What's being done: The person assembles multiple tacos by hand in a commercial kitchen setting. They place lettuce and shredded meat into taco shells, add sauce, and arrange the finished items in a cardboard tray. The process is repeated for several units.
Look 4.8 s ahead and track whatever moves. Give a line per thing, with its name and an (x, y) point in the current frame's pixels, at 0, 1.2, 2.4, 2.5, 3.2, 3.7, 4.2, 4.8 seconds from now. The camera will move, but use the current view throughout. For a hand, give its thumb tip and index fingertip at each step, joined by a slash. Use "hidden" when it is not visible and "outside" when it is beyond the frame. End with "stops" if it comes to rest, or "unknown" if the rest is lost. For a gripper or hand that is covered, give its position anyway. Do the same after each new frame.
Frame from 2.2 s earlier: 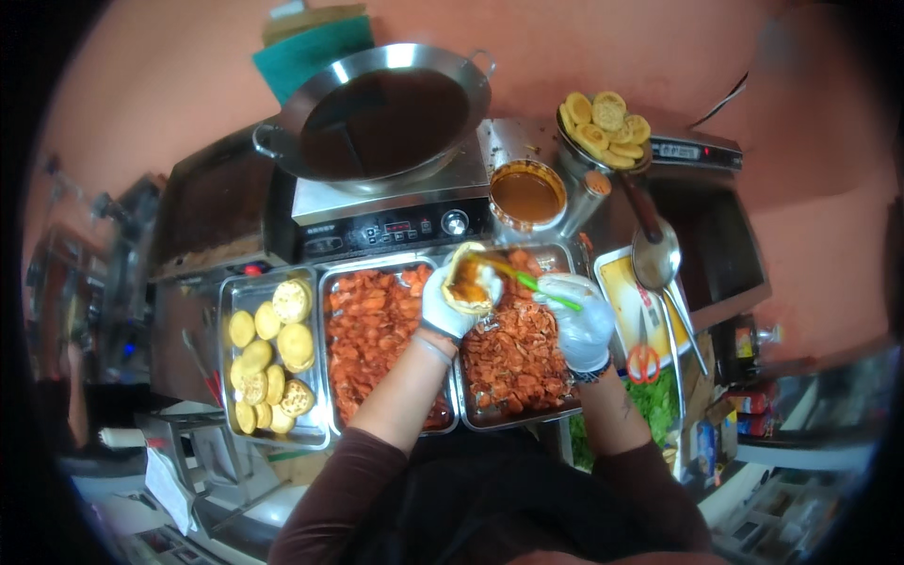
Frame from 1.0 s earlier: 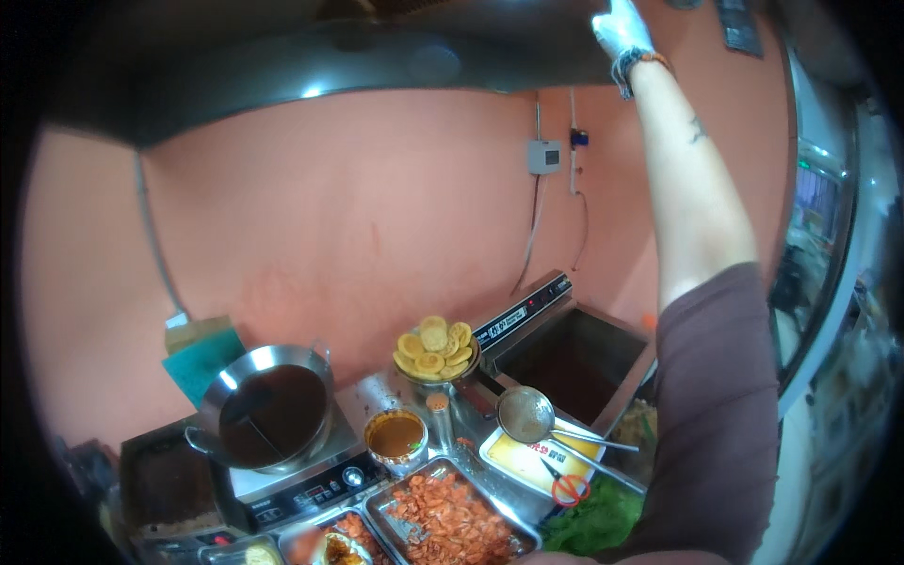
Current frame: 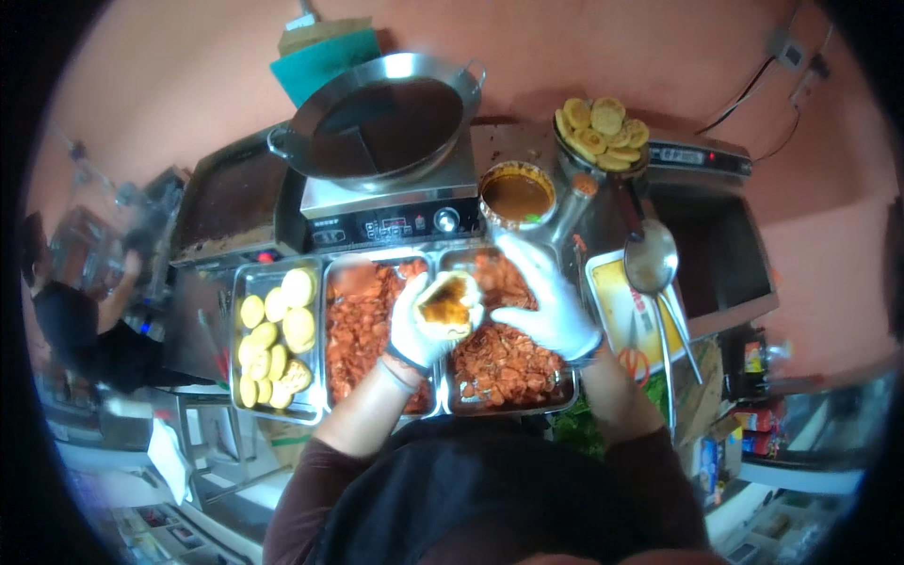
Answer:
round flatbread bun: (449, 305) (447, 339) (463, 341) (459, 345) (456, 350) (457, 351) (422, 343) (400, 358)
green lettuce leaf: hidden (607, 417) (472, 361) (458, 366) (447, 372) (448, 364) (420, 347) (399, 361)
left hand: (425, 271)/(457, 270) (439, 306)/(463, 318) (454, 329)/(481, 321) (446, 333)/(474, 326) (444, 330)/(471, 334) (440, 331)/(464, 330) (415, 334)/(431, 321) (379, 336)/(400, 332)
right hand: (497, 304)/(503, 240) (614, 421)/(619, 420) (482, 360)/(486, 336) (470, 364)/(463, 341) (435, 377)/(453, 351) (456, 367)/(453, 361) (518, 375)/(524, 354) (474, 346)/(474, 311)

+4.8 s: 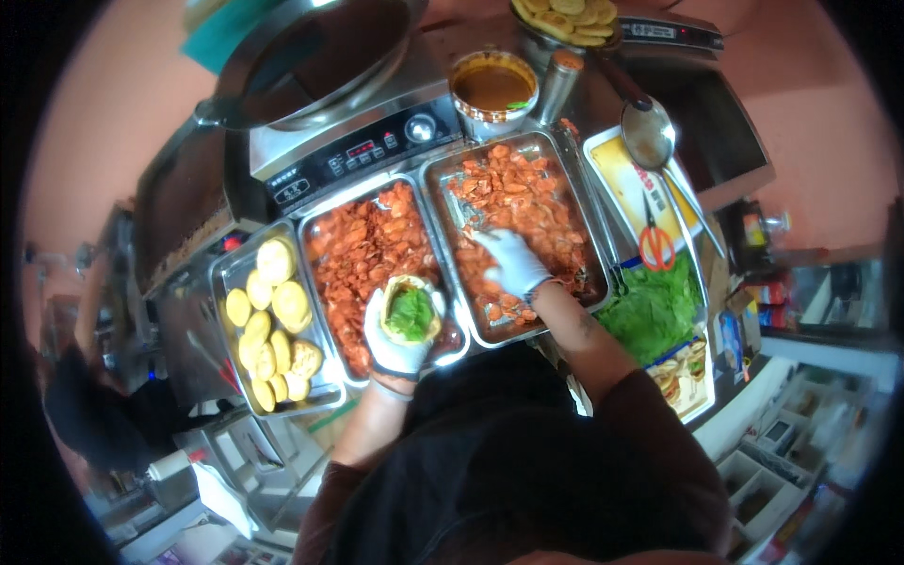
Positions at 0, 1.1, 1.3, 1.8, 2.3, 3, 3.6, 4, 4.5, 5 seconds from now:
round flatbread bun: (410, 309) (397, 316) (400, 315) (400, 315) (399, 317) (410, 310) (422, 287) (437, 292) (416, 298) (410, 303)
green lettuce leaf: (410, 312) (398, 318) (400, 318) (400, 318) (400, 321) (411, 314) (422, 309) (440, 316) (414, 319) (409, 325)
handful of red marinated meat: hidden (531, 244) (538, 253) (532, 257) (540, 254) (532, 255) (421, 288) (431, 291) (418, 295) (413, 300)
left hand: (379, 292)/(401, 279) (364, 300)/(387, 285) (365, 299)/(387, 285) (365, 298)/(390, 284) (365, 301)/(388, 286) (378, 293)/(405, 278) (406, 268)/(426, 257) (414, 270)/(437, 261) (391, 278)/(417, 265) (386, 282)/(407, 269)
right hand: (485, 270)/(475, 231) (519, 240)/(518, 245) (533, 245)/(530, 247) (527, 254)/(526, 242) (533, 246)/(542, 249) (532, 255)/(533, 242) (438, 303)/(428, 271) (451, 303)/(433, 290) (513, 304)/(512, 290) (531, 275)/(522, 264)

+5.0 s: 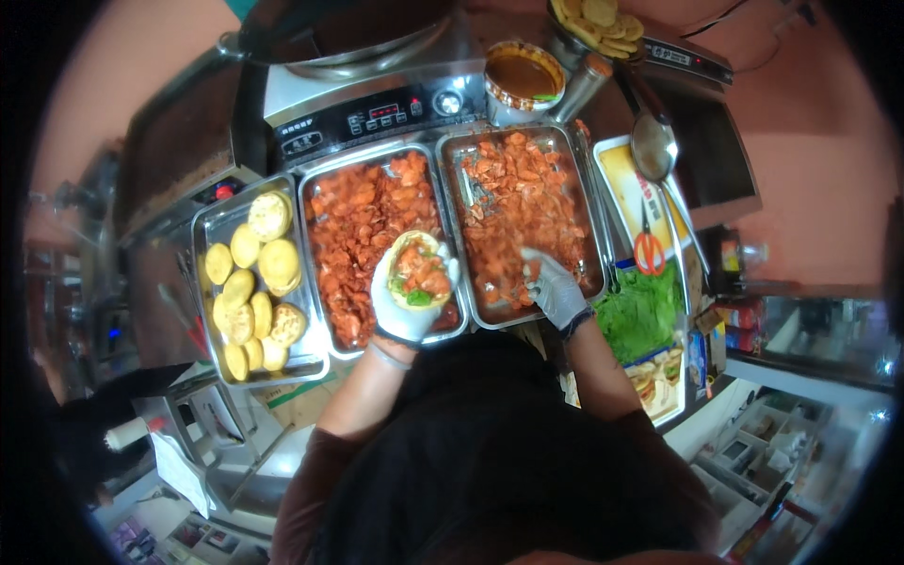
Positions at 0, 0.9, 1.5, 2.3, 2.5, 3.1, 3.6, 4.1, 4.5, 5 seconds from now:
round flatbread bun: (418, 271) (432, 272) (439, 270) (411, 272) (414, 280) (433, 273) (449, 276) (447, 271) (457, 264) (464, 258)
green lettuce leaf: (414, 294) (430, 296) (437, 296) (409, 296) (412, 304) (433, 298) (448, 302) (448, 300) (452, 293) (449, 272)
handful of red marinated meat: (421, 268) (429, 265) (434, 266) (404, 270) (408, 276) (428, 269) (441, 273) (440, 272) (451, 262) (460, 253)
clump of red marinated meat: (530, 270) (456, 272) (442, 268) (421, 277) (425, 285) (444, 277) (457, 282) (454, 281) (468, 276) (469, 266)
piece of red marinated meat: hidden hidden hidden hidden (473, 220) (484, 244) (459, 267) (451, 263) (462, 257) (466, 246)
left hand: (395, 247)/(420, 236) (406, 248)/(435, 240) (411, 244)/(449, 237) (384, 251)/(413, 238) (388, 257)/(418, 246) (409, 250)/(439, 238) (427, 250)/(456, 245) (424, 247)/(453, 238) (431, 236)/(465, 227) (431, 235)/(461, 226)
right hand: (534, 261)/(524, 250) (453, 280)/(456, 256) (454, 279)/(447, 265) (495, 253)/(492, 232) (474, 240)/(470, 222) (498, 250)/(496, 241) (470, 274)/(472, 255) (465, 275)/(459, 264) (470, 238)/(466, 189) (464, 254)/(457, 218)

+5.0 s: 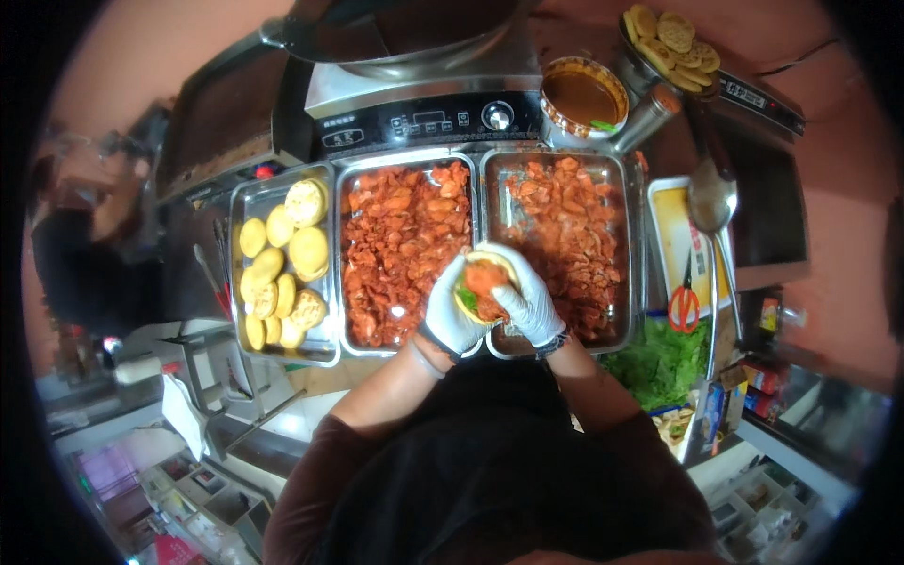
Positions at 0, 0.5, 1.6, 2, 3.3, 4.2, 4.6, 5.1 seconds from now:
round flatbread bun: (486, 287) (503, 287) (588, 442) (633, 478) (609, 483) (594, 470) (595, 466) (597, 457)
clump of red marinated meat: (489, 297) (507, 286) hidden hidden hidden hidden hidden hidden
brown paper sleeve: hidden hidden hidden hidden (588, 445) (602, 448) (608, 457) (605, 456)
left hand: (458, 256)/(491, 252) (477, 257)/(510, 254) (613, 396)/(617, 418) (657, 448)/(650, 467) (573, 439)/(575, 439) (583, 448)/(588, 448) (591, 459)/(594, 459) (589, 462)/(592, 446)
right hand: (485, 286)/(485, 245) (493, 306)/(499, 245) (569, 453)/(603, 425) (616, 477)/(649, 465) (608, 487)/(608, 473) (591, 467)/(597, 460) (586, 459)/(600, 464) (590, 467)/(601, 462)

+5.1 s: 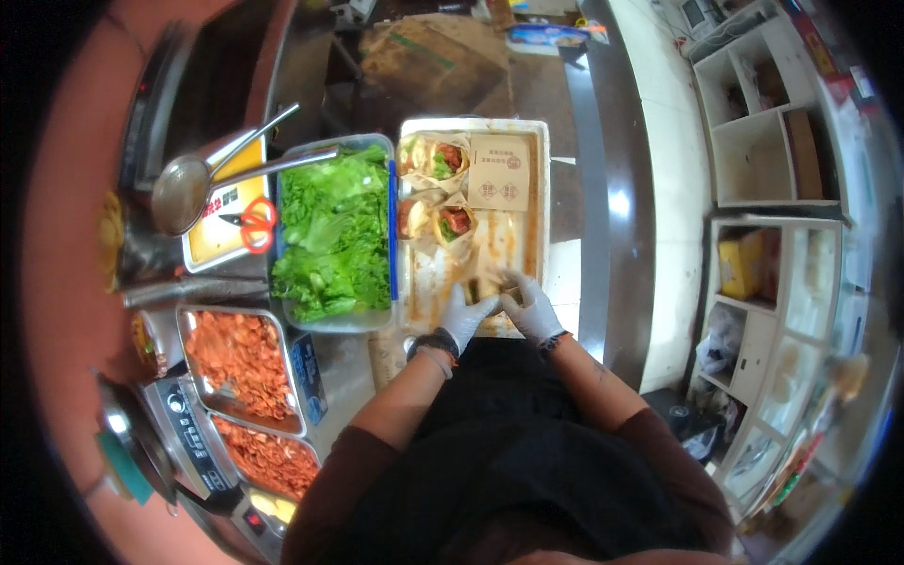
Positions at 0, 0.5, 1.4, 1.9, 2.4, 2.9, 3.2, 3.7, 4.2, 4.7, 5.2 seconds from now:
round flatbread bun: (484, 287) (483, 280) (504, 254) (510, 268) (508, 243) (492, 237) (487, 231) (478, 226) (478, 226) hidden hidden
brown paper sleeve: (484, 274) (484, 269) (499, 239) (505, 257) (503, 234) (489, 230) (486, 223) (478, 214) (478, 214) hidden hidden
left hand: (494, 294)/(481, 280) (493, 291)/(470, 266) (493, 256)/(485, 265) (502, 284)/(495, 286) (491, 261)/(488, 264) (412, 332)/(415, 326) (383, 363)/(388, 357) (335, 406)/(337, 399) (273, 485)/(265, 484) (277, 498)/(279, 496) (269, 503)/(264, 492)
right hand: (498, 298)/(502, 272) (502, 287)/(502, 275) (500, 264)/(517, 240) (496, 273)/(521, 255) (495, 248)/(519, 234) (485, 247)/(506, 227) (480, 236)/(507, 225) (501, 225)/(522, 208) (363, 285)/(355, 270) (288, 360)/(274, 355) (278, 500)/(260, 486)

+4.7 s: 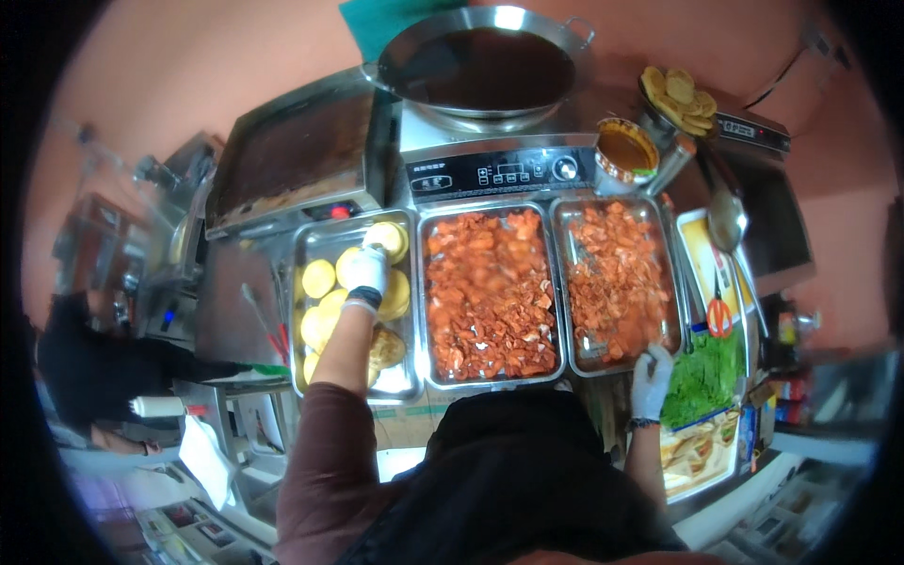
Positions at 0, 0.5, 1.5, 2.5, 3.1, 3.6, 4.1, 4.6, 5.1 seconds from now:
green-handled sauce brush: (641, 172) (641, 172) (641, 172) (641, 172) (650, 156) (665, 186) (621, 258) (629, 265) (620, 266)
round flatbread bun: (384, 240) (479, 299) (519, 307) (586, 282) (585, 219) (578, 213) (577, 234) (571, 253) (562, 261)
left hand: (380, 254)/(378, 253) (460, 301)/(468, 289) (459, 288)/(490, 265) (561, 243)/(592, 247) (549, 198)/(580, 194) (544, 195)/(575, 188) (540, 206)/(579, 207) (545, 224)/(572, 225) (535, 240)/(561, 232)
right hand: (645, 357)/(653, 345) (478, 322)/(484, 288) (524, 312)/(520, 273) (586, 272)/(578, 254) (657, 161)/(652, 151) (682, 208)/(682, 192) (630, 281)/(623, 256) (639, 285)/(633, 266) (628, 281)/(620, 262)

